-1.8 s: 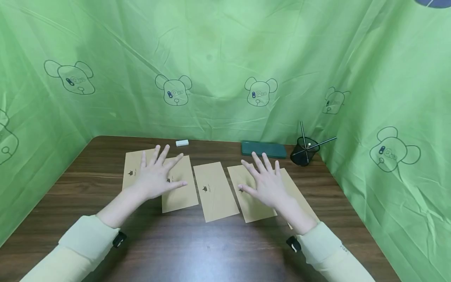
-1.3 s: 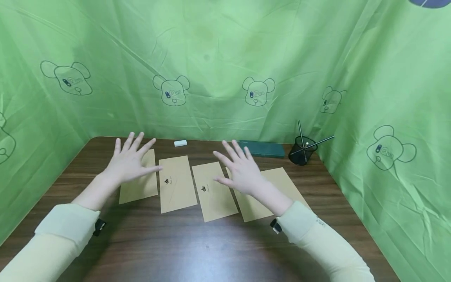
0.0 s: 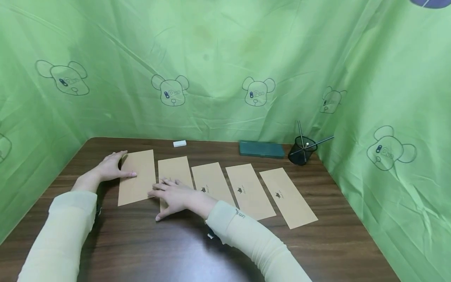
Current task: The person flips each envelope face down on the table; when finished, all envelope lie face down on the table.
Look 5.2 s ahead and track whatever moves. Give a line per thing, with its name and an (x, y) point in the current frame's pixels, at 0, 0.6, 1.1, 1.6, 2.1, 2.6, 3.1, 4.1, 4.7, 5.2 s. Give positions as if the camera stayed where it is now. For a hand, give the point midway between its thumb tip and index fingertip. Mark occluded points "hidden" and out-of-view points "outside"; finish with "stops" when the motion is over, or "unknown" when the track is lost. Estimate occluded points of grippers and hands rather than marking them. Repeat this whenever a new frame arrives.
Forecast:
left hand: (127, 163) (124, 163) (125, 162) (127, 160) (118, 156) (118, 151) (121, 147) (134, 151) (134, 169) (133, 168)
right hand: (147, 209) (151, 208) (152, 207) (152, 207) (152, 206) (144, 195) (139, 180) (145, 187) (147, 195) (148, 201)

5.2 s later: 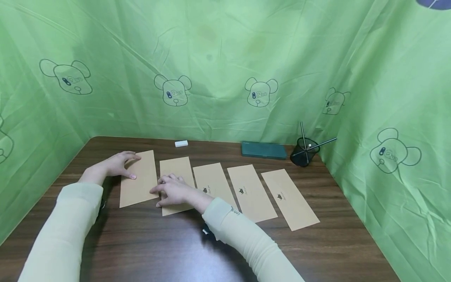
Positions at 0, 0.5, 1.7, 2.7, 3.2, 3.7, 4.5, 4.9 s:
brown paper envelope: (178, 185) (178, 185) (178, 185) (177, 185) (176, 185) (179, 182) (179, 175) (178, 176)
left hand: (135, 168) (146, 161) (162, 170) (158, 165) (157, 161) (160, 154) (164, 148) (159, 156)
right hand: (149, 201) (158, 195) (188, 203) (188, 202) (180, 196) (177, 182) (188, 184) (187, 187)

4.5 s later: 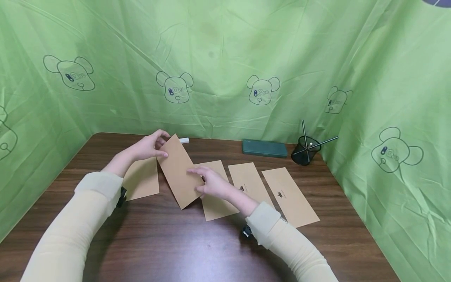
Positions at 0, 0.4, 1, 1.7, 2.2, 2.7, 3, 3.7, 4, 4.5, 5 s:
brown paper envelope: (180, 172) (179, 173) (178, 180) (178, 183) stops
left hand: (166, 145) (161, 153) (164, 163) (165, 166) (174, 160) (192, 163) (199, 171) (199, 174) (199, 173) (198, 171) (198, 166)
right hand: (189, 181) (188, 184) (187, 195) (187, 198) (195, 192) (214, 198) (224, 204) (231, 206) (231, 206) (231, 206) (227, 203)

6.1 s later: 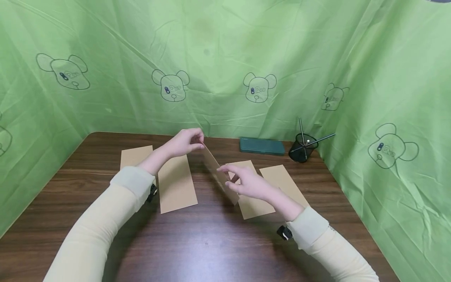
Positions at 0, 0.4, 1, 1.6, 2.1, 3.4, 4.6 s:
brown paper envelope: (221, 175) (219, 169) (221, 174) (219, 181) (215, 184) stops
left hand: (201, 145) (205, 138) (201, 153) (202, 161) (201, 166) (217, 166) (230, 174)
right hand: (220, 178) (228, 173) (233, 175) (229, 184) (225, 192) (244, 191) (265, 202)

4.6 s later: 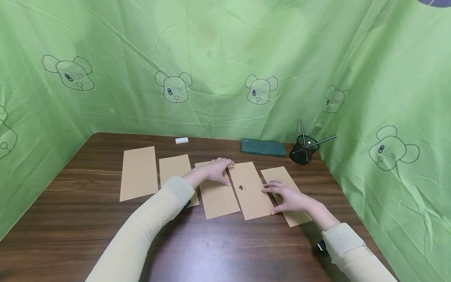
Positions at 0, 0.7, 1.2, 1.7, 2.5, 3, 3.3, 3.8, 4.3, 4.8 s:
brown paper envelope: (251, 190) (251, 189) (254, 192) (257, 189) (263, 184) (261, 183) (260, 187) (259, 193) (258, 196) (258, 197)
left hand: (232, 175) (231, 173) (232, 169) (236, 164) (243, 151) (243, 160) (240, 169) (240, 174) (240, 178) (241, 179)
right hand: (266, 203) (266, 204) (264, 203) (259, 190) (264, 177) (267, 176) (267, 180) (263, 191) (263, 196) (266, 195)

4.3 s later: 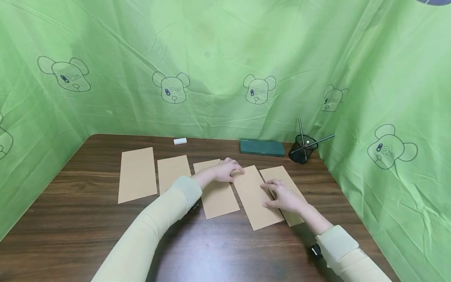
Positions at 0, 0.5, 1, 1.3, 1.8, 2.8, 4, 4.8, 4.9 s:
brown paper envelope: (288, 195) (288, 195) (288, 195) (288, 195) (288, 195) (288, 195) (296, 197) (304, 192) (304, 192)
left hand: (239, 178) (240, 179) (257, 179) (262, 180) (263, 181) (264, 180) (273, 173) (280, 166) (280, 168)
right hand: (262, 196) (265, 195) (284, 196) (293, 200) (300, 206) (300, 206) (290, 194) (304, 184) (305, 184)

